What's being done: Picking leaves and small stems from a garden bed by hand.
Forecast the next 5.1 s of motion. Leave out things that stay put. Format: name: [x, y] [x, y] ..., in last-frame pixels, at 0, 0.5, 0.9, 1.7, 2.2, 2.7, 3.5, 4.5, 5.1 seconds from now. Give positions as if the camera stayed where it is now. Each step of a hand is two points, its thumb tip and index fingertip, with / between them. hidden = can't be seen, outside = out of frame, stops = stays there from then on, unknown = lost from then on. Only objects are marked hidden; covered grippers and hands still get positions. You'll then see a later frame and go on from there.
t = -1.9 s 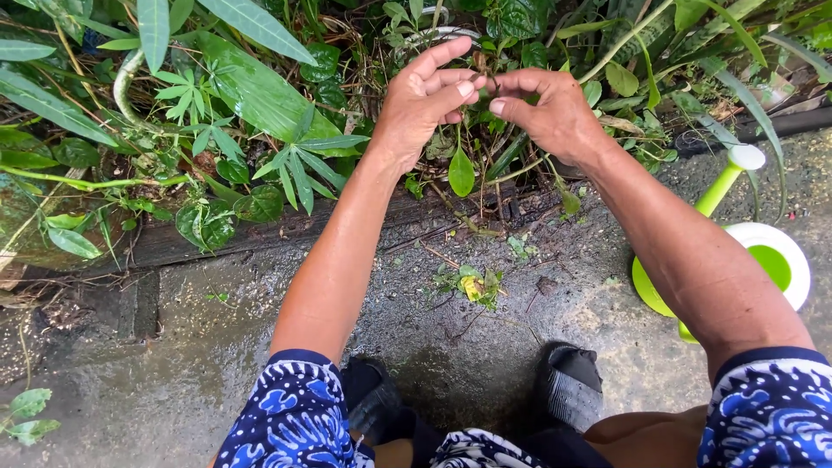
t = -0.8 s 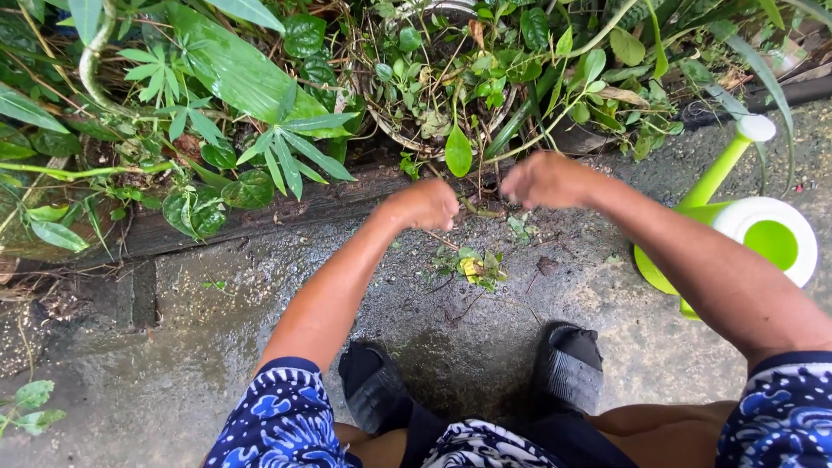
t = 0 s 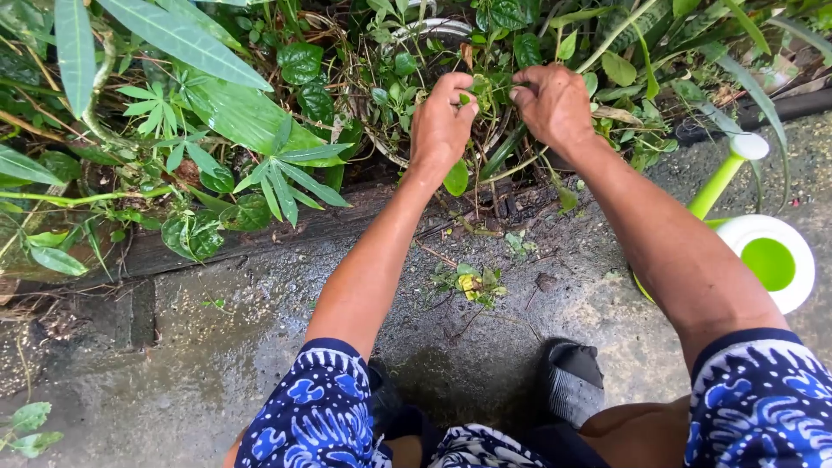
small green sprig: hidden hidden hidden hidden hidden hidden hidden [462, 154] [449, 200]
left hand: [473, 107]/[470, 80] [433, 96]/[420, 67] [445, 104]/[424, 58] [447, 191]/[448, 175] [443, 282]/[442, 259] [438, 186]/[442, 186] [412, 111]/[413, 90] [453, 168]/[459, 153] [427, 206]/[435, 186]
right hand: [518, 82]/[513, 83] [519, 85]/[513, 84] [521, 78]/[516, 70] [515, 178]/[509, 167] [513, 263]/[509, 262] [512, 220]/[499, 218] [488, 97]/[482, 86] [482, 106]/[468, 113] [492, 206]/[477, 196]

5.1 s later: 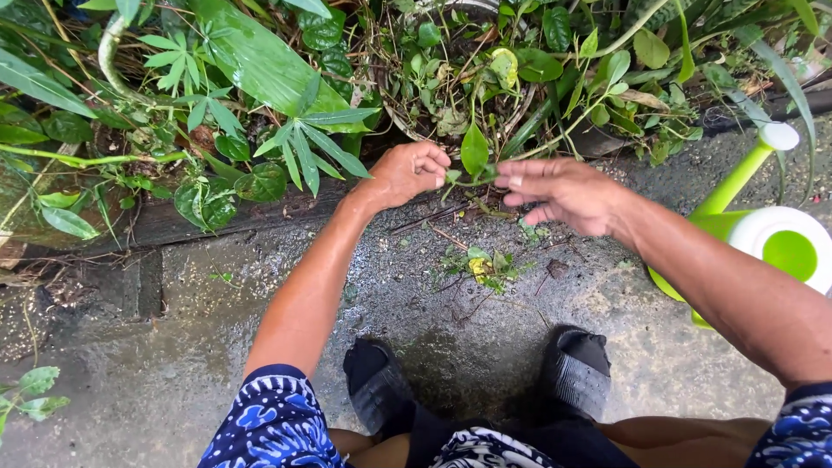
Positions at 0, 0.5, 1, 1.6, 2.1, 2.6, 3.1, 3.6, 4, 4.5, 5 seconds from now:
broad green leaf: hidden hidden hidden hidden [498, 55] [491, 108] [493, 198] [498, 265] [498, 290] stops
small green sprig: [465, 178] [466, 265] stops
left hand: [442, 184]/[451, 164] [444, 270]/[455, 256] [471, 91]/[476, 76] [466, 74]/[462, 62] [467, 72]/[464, 57] [480, 120]/[483, 97] [473, 196]/[477, 186] [479, 272]/[481, 262] [454, 235]/[461, 234] [470, 100]/[468, 72] [467, 77]/[471, 58]
right hand: [511, 184]/[495, 175] [505, 273]/[500, 264] [530, 93]/[525, 94] [488, 87]/[500, 83] [517, 62]/[510, 55] [516, 105]/[512, 94] [519, 205]/[512, 200] [519, 263]/[514, 256] [518, 248]/[508, 248] [528, 94]/[515, 84] [507, 71]/[501, 58]

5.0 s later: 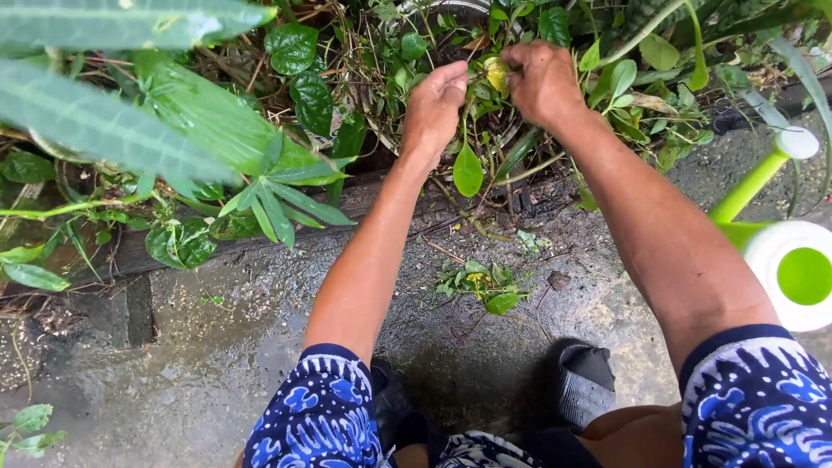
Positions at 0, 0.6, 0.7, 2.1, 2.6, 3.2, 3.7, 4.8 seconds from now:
yellow leaf: [495, 74] [499, 61] [502, 56] [498, 207] [515, 288] [496, 289] stops
left hand: [463, 87]/[466, 66] [469, 80]/[470, 60] [470, 79]/[470, 59] [487, 200]/[490, 171] [475, 265]/[482, 244] [408, 170]/[393, 161] [417, 193]/[414, 178] [414, 143]/[419, 113]
right hand: [505, 77]/[499, 63] [504, 69]/[504, 66] [500, 63]/[501, 60] [506, 201]/[494, 194] [517, 286]/[505, 282] [486, 234]/[470, 230] [517, 125]/[508, 117] [494, 80]/[491, 71]

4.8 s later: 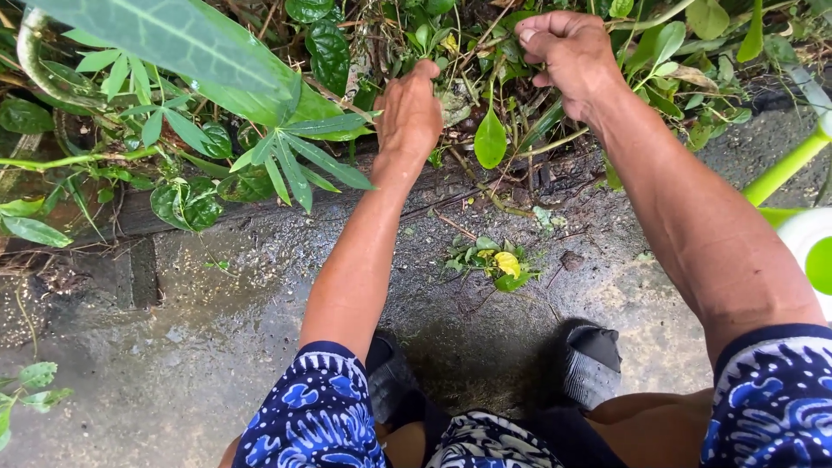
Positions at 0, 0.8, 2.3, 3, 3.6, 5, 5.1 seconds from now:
wilted gray-green leaf: [452, 107] [452, 107] [452, 107] [452, 107] [452, 107] [499, 143] [498, 146]
thin stem with small leaves: hidden [492, 42] [487, 180] [465, 257] stops
left hand: [431, 109]/[438, 76] [464, 78]/[455, 47] [456, 168]/[452, 158] [447, 132]/[438, 120] [441, 129]/[437, 113] [474, 134]/[465, 110] [480, 133]/[467, 108]
right hand: [522, 41]/[519, 31] [514, 49]/[513, 40] [551, 219]/[541, 211] [523, 196]/[504, 187] [494, 126]/[477, 114] [510, 139]/[504, 118] [510, 143]/[502, 127]

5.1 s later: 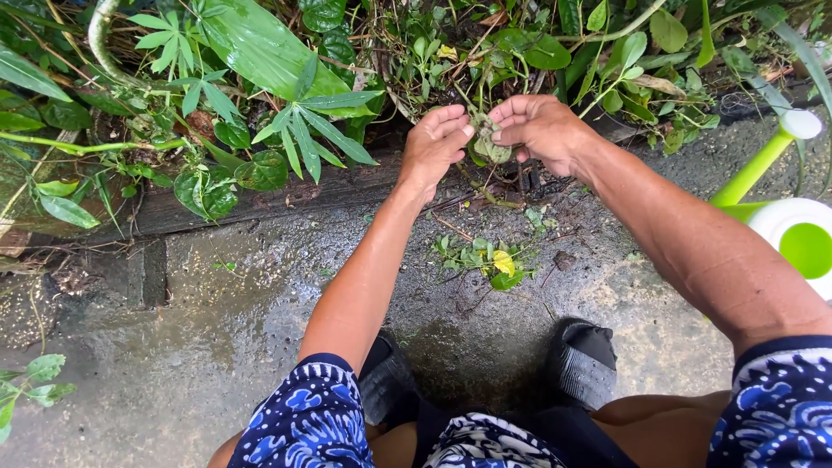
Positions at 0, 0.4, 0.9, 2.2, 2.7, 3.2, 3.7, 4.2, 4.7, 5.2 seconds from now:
wilted gray-green leaf: [489, 140] [506, 189] [497, 274] stops
left hand: [471, 128]/[460, 109] [488, 174]/[488, 160] [466, 204]/[463, 190] [410, 64]/[414, 64] [430, 44]/[439, 36] [476, 80]/[484, 64] [465, 65]/[473, 49] [392, 64]/[385, 51] [409, 71]/[389, 56] [436, 54]/[422, 28]
right hand: [499, 136]/[492, 123] [520, 187]/[510, 181] [538, 234]/[533, 218] [432, 84]/[424, 70] [472, 63]/[458, 52] [529, 86]/[512, 77] [532, 69]/[517, 66] [519, 70]/[514, 65] [512, 73]/[506, 68] [513, 56]/[513, 40]

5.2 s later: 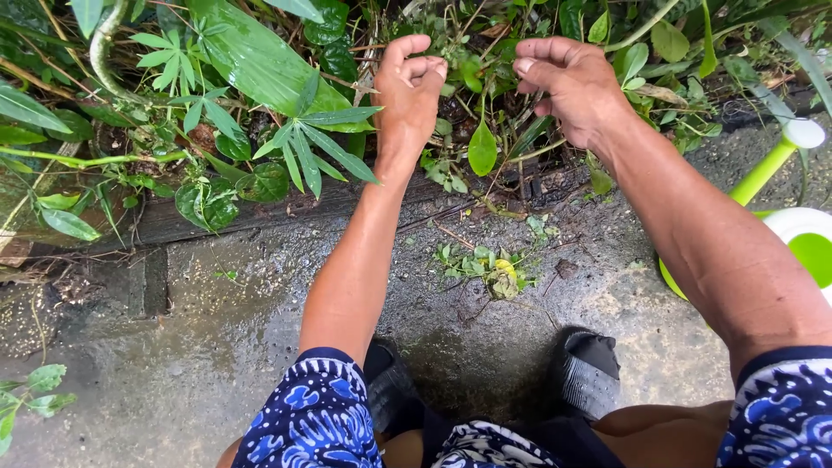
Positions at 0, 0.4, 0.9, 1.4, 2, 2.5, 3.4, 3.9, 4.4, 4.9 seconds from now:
tangled leafy vine stem: [458, 72] [486, 66] [504, 107] [486, 161] [499, 155] [496, 159] [485, 162] [494, 155] [450, 163] [443, 159]
left hand: [441, 68]/[427, 42] [473, 72]/[456, 40] [496, 117]/[487, 85] [485, 139]/[467, 110] [495, 134]/[475, 107] [494, 137]/[477, 93] [479, 160]/[486, 127] [480, 156]/[494, 123] [458, 137]/[462, 124] [444, 125]/[447, 117]
right hand: [519, 71]/[519, 55] [512, 70]/[510, 28] [518, 99]/[517, 93] [495, 167]/[489, 169] [521, 148]/[513, 149] [506, 166]/[511, 171] [518, 161]/[493, 169] [514, 170]/[504, 164] [527, 163]/[527, 166] [525, 241]/[518, 242]

